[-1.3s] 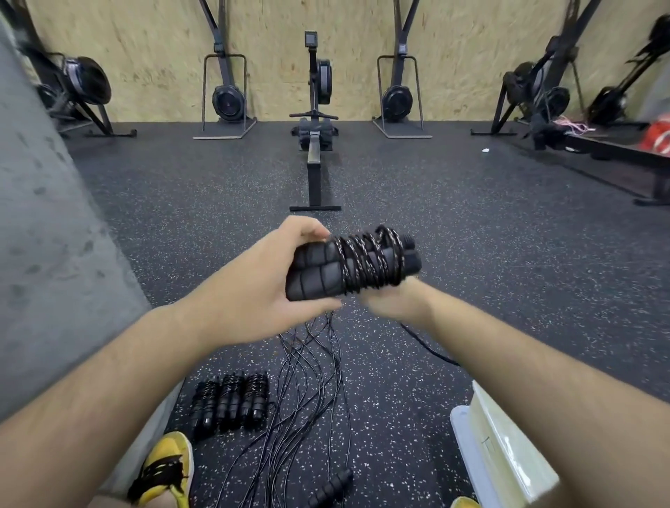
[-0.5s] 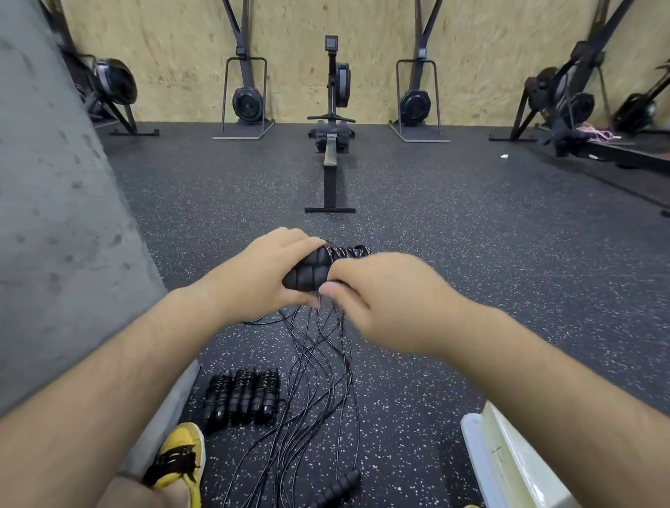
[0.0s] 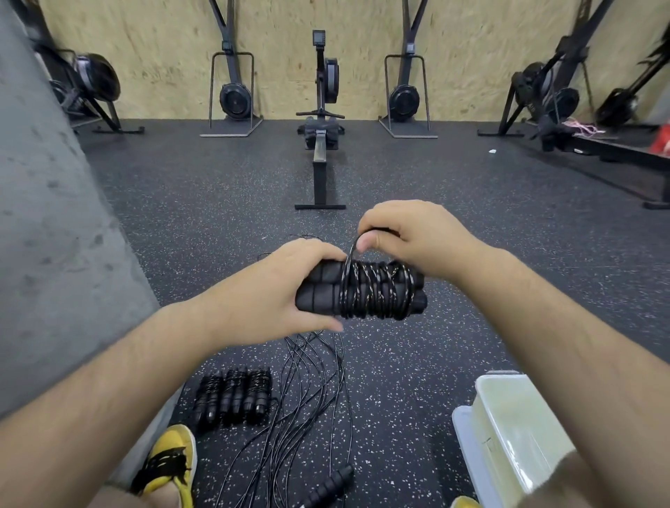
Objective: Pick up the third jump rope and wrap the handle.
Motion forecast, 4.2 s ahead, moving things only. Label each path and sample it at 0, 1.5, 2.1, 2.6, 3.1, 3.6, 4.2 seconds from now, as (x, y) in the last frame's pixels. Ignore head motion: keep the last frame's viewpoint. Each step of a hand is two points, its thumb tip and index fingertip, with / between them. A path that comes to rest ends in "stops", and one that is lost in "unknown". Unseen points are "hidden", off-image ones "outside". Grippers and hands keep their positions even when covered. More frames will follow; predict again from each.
black jump rope with foam handles: (359, 289) (305, 205) (294, 205) (301, 206) (297, 203) (293, 199) (301, 206)
left hand: (344, 329)/(348, 263) (317, 259)/(337, 226) (273, 187)/(303, 183) (282, 189)/(310, 183) (276, 188)/(306, 180) (270, 182)/(302, 173) (277, 187)/(310, 180)
right hand: (352, 239)/(361, 241) (290, 264)/(290, 246) (315, 250)/(321, 250) (319, 253)/(322, 253) (305, 263)/(314, 261) (306, 257)/(316, 254) (315, 257)/(321, 257)

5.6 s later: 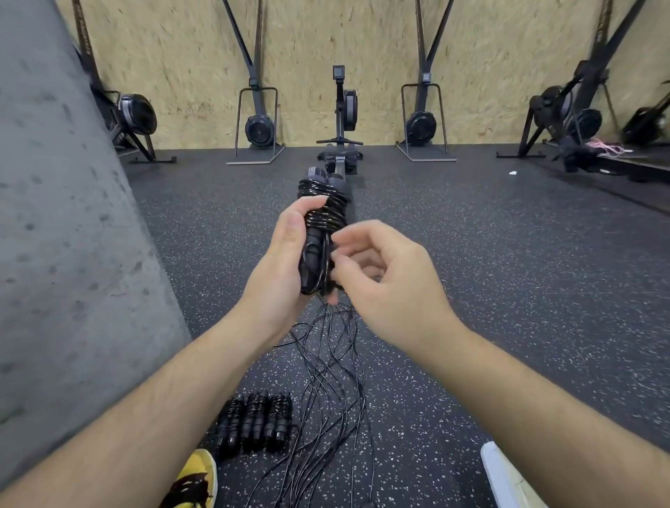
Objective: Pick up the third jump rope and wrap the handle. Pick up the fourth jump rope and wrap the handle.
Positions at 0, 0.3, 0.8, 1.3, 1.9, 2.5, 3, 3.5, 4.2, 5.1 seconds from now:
black jump rope with foam handles: (321, 227) (333, 232) (324, 249) (280, 273) (226, 358) (241, 401) (254, 413) stops
black jump rope with foam handles: hidden hidden hidden hidden hidden hidden hidden outside outside (368, 484)
left hand: (303, 214)/(335, 205) (312, 224)/(346, 218) (324, 249)/(334, 220) (295, 297)/(274, 253) (220, 395)/(220, 363) (232, 422)/(234, 402) (339, 441)/(341, 444) outside/(354, 507) outside (373, 482)/(382, 495)
right hand: (341, 261)/(331, 244) (332, 260)/(329, 260) (339, 252)/(334, 254) (289, 283)/(301, 266) (232, 381)/(243, 359) (249, 418)/(255, 398) (353, 438)/(347, 435) outside outside (360, 436)/(358, 445)

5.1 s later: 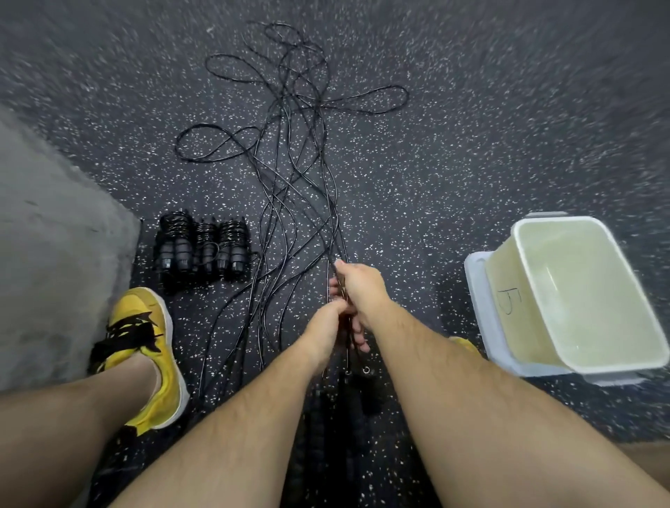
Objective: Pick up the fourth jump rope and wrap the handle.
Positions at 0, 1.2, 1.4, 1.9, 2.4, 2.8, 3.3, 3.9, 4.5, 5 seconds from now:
black jump rope with foam handles: (345, 314) (338, 197) (308, 232) (349, 180) (321, 199) (292, 212) (311, 171) (277, 203) (326, 198) (310, 223)
left hand: (351, 311)/(363, 326) (346, 68)/(406, 83) (356, 55)/(395, 82) outside outside outside outside outside/(300, 3) outside outside
right hand: (334, 265)/(332, 274) outside outside unknown

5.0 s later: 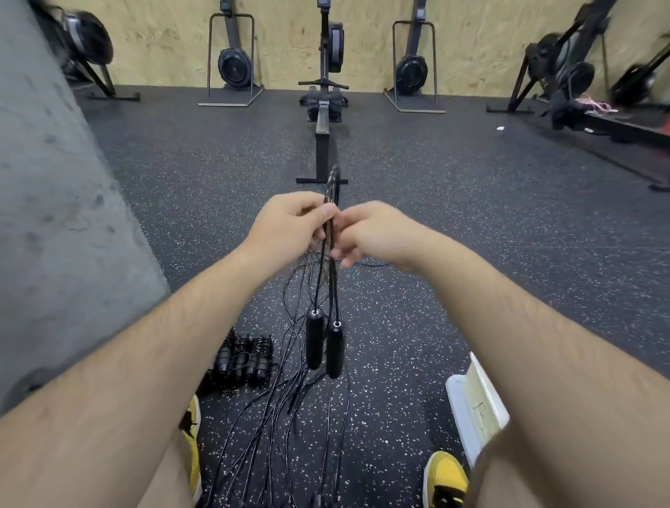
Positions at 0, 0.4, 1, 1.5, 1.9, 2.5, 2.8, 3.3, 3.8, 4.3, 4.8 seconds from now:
black jump rope with foam handles: (326, 319) (315, 309) (332, 311) (318, 283) (319, 284) (357, 295) (365, 286) (329, 238) (335, 226) (340, 212) (317, 192)
left hand: (330, 209)/(336, 221) (320, 215)/(331, 218) (354, 252)/(350, 259) (331, 215)/(332, 229) (324, 199)/(325, 216) (317, 277)/(357, 232) (331, 280)/(351, 236) (320, 264)/(311, 223) (332, 250)/(314, 212) (346, 236)/(325, 182) (320, 213)/(302, 167)
right hand: (346, 247)/(333, 242) (325, 219)/(333, 226) (349, 188)/(348, 197) (319, 276)/(318, 252) (301, 270)/(310, 266) (323, 281)/(327, 271) (325, 276)/(336, 275) (354, 260)/(349, 228) (350, 241)/(353, 213) (328, 239)/(388, 163) (232, 266)/(234, 233)

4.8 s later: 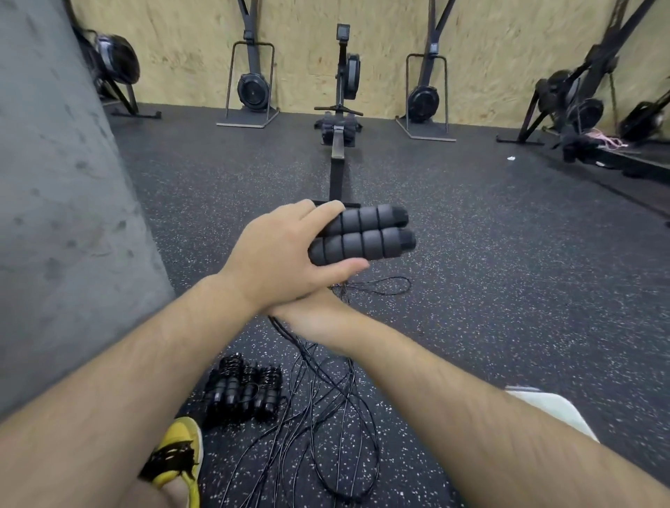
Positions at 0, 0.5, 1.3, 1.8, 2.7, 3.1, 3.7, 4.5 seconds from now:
black jump rope with foam handles: (354, 235) (333, 258) (345, 256) (341, 263) (359, 278) (349, 273) (364, 256) (331, 249)
left hand: (360, 260)/(340, 208) (331, 280)/(321, 228) (343, 282)/(328, 227) (340, 288)/(328, 240) (372, 310)/(363, 239) (359, 303)/(333, 249) (383, 285)/(342, 236) (341, 273)/(297, 241)
right hand: (261, 308)/(263, 271) (379, 259)/(363, 261) (378, 262)/(388, 263) (351, 319)/(368, 248) (359, 305)/(392, 278) (400, 251)/(392, 253) (379, 280)/(367, 285) (371, 263)/(389, 273)

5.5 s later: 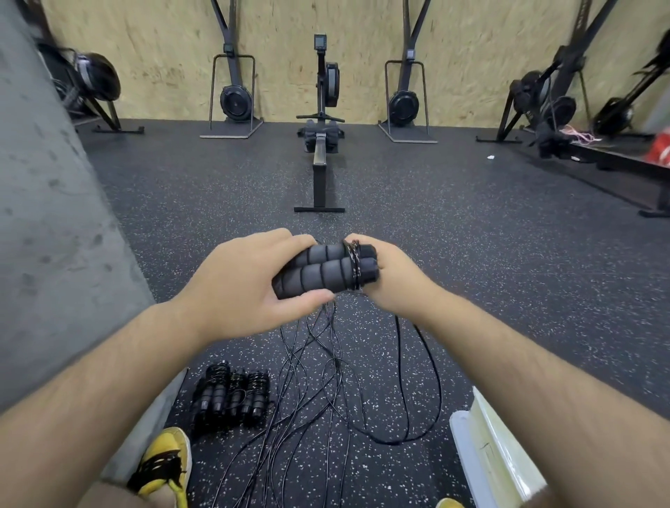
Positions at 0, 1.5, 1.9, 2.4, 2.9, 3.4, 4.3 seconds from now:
black jump rope with foam handles: (327, 268) (329, 279) (321, 256) (292, 241) (299, 258) (328, 298) (275, 219)
left hand: (326, 296)/(315, 258) (331, 305)/(321, 260) (328, 283)/(307, 238) (294, 264)/(271, 230) (301, 280)/(279, 248) (327, 325)/(315, 287) (287, 241)/(266, 225)
right hand: (357, 271)/(340, 270) (351, 237)/(347, 253) (335, 280)/(325, 295) (310, 278)/(306, 306) (317, 277)/(339, 286) (334, 273)/(350, 261) (300, 256)/(304, 295)

